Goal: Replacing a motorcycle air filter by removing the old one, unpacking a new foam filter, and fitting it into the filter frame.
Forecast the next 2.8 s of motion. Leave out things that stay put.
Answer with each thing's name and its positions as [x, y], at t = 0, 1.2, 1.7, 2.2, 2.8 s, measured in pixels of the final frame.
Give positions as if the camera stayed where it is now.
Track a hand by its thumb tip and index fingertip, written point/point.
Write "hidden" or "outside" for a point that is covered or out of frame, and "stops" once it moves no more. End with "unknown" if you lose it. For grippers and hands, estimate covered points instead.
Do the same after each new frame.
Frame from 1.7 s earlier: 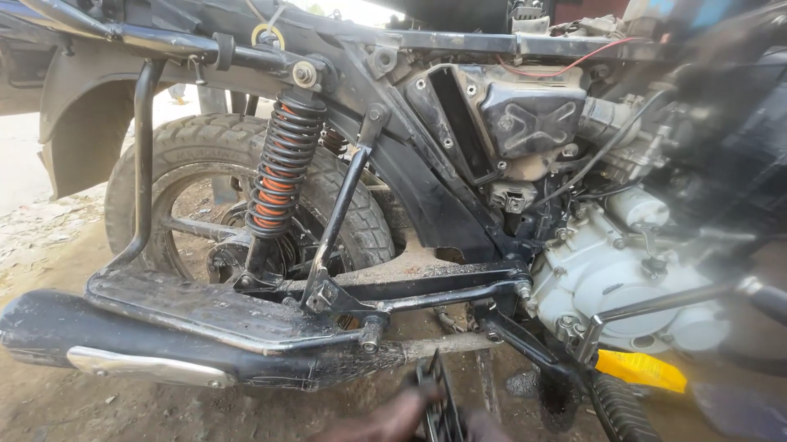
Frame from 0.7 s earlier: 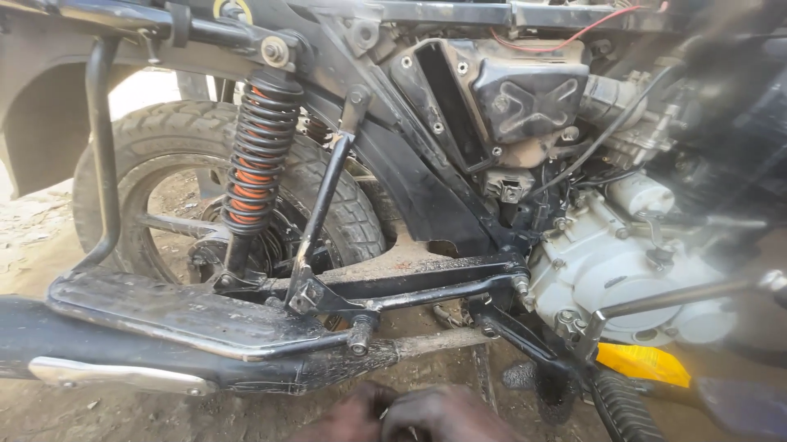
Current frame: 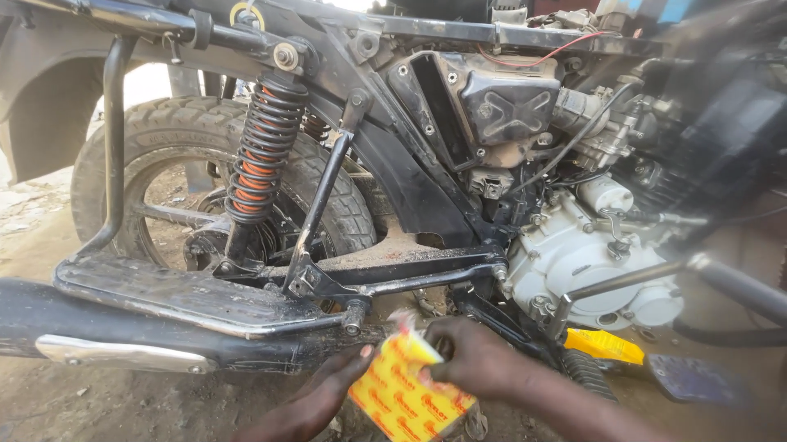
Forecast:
yellow and white foam filter: hidden [448, 385] [454, 393] [454, 385] [501, 397]
right hand: [422, 376]/[421, 361] [467, 363]/[457, 352] [462, 382]/[460, 352] [455, 373]/[449, 340] [500, 388]/[473, 358]

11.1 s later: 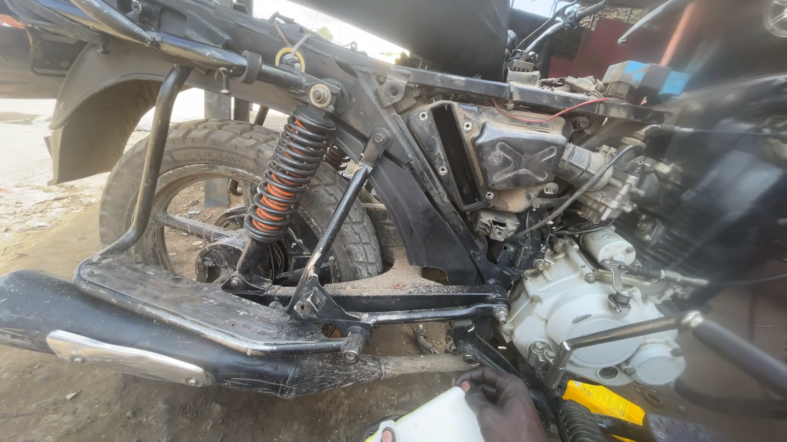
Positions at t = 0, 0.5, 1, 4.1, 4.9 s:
yellow and white foam filter: [437, 432] [433, 422] [444, 421] [394, 420] [438, 411]
black open plastic filter grid: hidden hidden hidden outside [459, 393]
right hand: [461, 386]/[457, 388] [455, 383]/[453, 375] [457, 372]/[457, 367] outside [432, 377]/[454, 392]

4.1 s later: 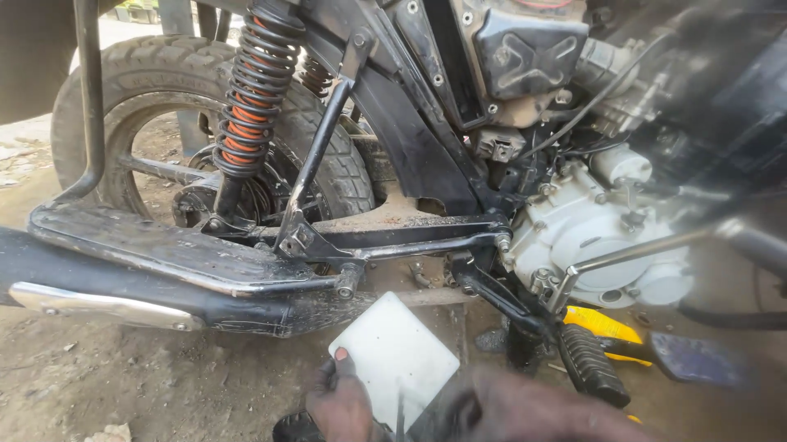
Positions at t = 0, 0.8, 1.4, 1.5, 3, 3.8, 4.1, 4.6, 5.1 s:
yellow and white foam filter: [395, 361] [439, 351] [453, 349] [452, 348] [410, 359] [430, 360] [435, 361] [438, 370] [440, 370]
black open plastic filter grid: [437, 411] [461, 335] [461, 345] [459, 345] [486, 304] [475, 312] [490, 325] [449, 346] [454, 368]
left hand: [343, 352]/[350, 358] [396, 321]/[400, 322] [401, 313]/[406, 311] [400, 313]/[405, 310] [364, 339]/[360, 345] [386, 335]/[380, 338] [384, 331]/[387, 330] [391, 332]/[392, 334] [401, 329]/[399, 335]
right hand: [444, 436]/[443, 433] [431, 320]/[455, 333] [431, 339]/[460, 331] [427, 340]/[458, 334] [505, 296]/[476, 281] [495, 296]/[462, 291] [483, 312]/[473, 308] [447, 370]/[440, 344] [448, 391]/[467, 377]

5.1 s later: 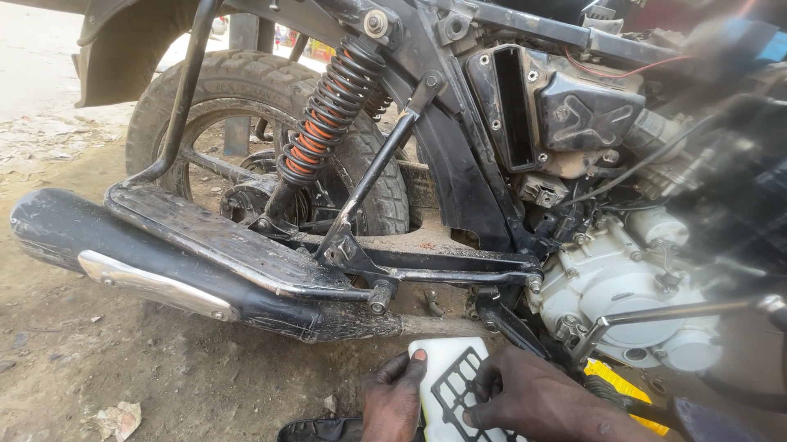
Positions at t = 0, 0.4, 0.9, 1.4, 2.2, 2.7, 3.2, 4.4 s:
yellow and white foam filter: [457, 399] [451, 399] [456, 398] [470, 371] [476, 356] [495, 357] [488, 343] [465, 325]
black open plastic filter grid: [476, 399] [459, 387] [463, 390] [477, 365] [498, 327] hidden hidden [483, 310]
black filter frame with metal mesh: hidden hidden hidden [457, 381] [464, 366] [493, 349] [489, 341] [417, 395]
left hand: [422, 353]/[417, 359] [417, 356]/[415, 359] [424, 351]/[418, 358] [434, 352]/[417, 326] [467, 364]/[419, 320] [416, 339]/[407, 319] [448, 355]/[424, 321] [368, 341]/[432, 353]
right hand: [468, 421]/[487, 410] [491, 414]/[457, 396] [461, 427]/[452, 396] [488, 380]/[471, 350] [494, 368]/[474, 338] [546, 336]/[520, 332] [537, 322]/[510, 324] [496, 343]/[485, 335]

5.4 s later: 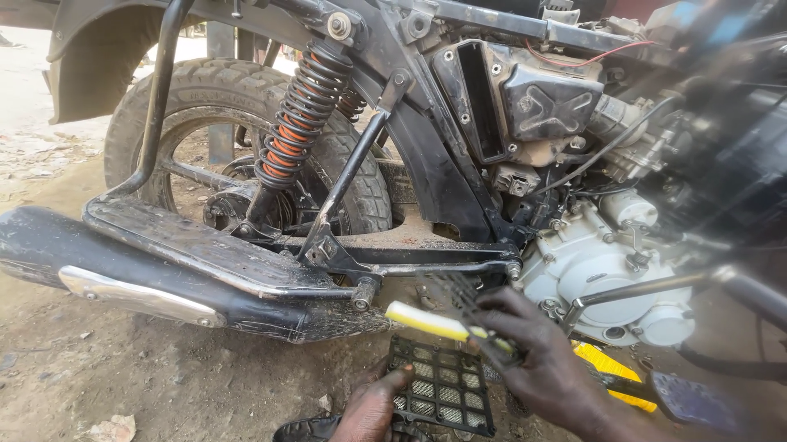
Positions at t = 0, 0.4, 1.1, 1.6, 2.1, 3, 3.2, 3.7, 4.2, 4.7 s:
yellow and white foam filter: [440, 325] [434, 343] [436, 352] [441, 351] [421, 348] [484, 401] [480, 398] [479, 390] stops
black open plastic filter grid: [469, 319] [449, 345] [448, 358] [453, 348] [461, 349] [453, 331] [455, 333] [472, 312] stops
black filter frame with metal mesh: [439, 387] [437, 393] [420, 389] [423, 382] [417, 393] [431, 398] [427, 401] hidden hidden hidden
left hand: [412, 364]/[387, 364] [396, 348]/[425, 357] [366, 334]/[424, 347] [390, 330]/[421, 340] [361, 327]/[393, 342] [417, 334]/[432, 367] [415, 326]/[442, 361] [439, 337]/[445, 341] [449, 337]/[460, 340] [449, 341]/[450, 345]
right hand: [471, 346]/[459, 320] [452, 383]/[440, 357] [453, 398]/[443, 372] [456, 397]/[448, 368] [486, 387]/[456, 365] [481, 363]/[459, 333] [472, 367]/[456, 341] [481, 337]/[479, 330] [479, 331]/[478, 315] [473, 334]/[475, 323]

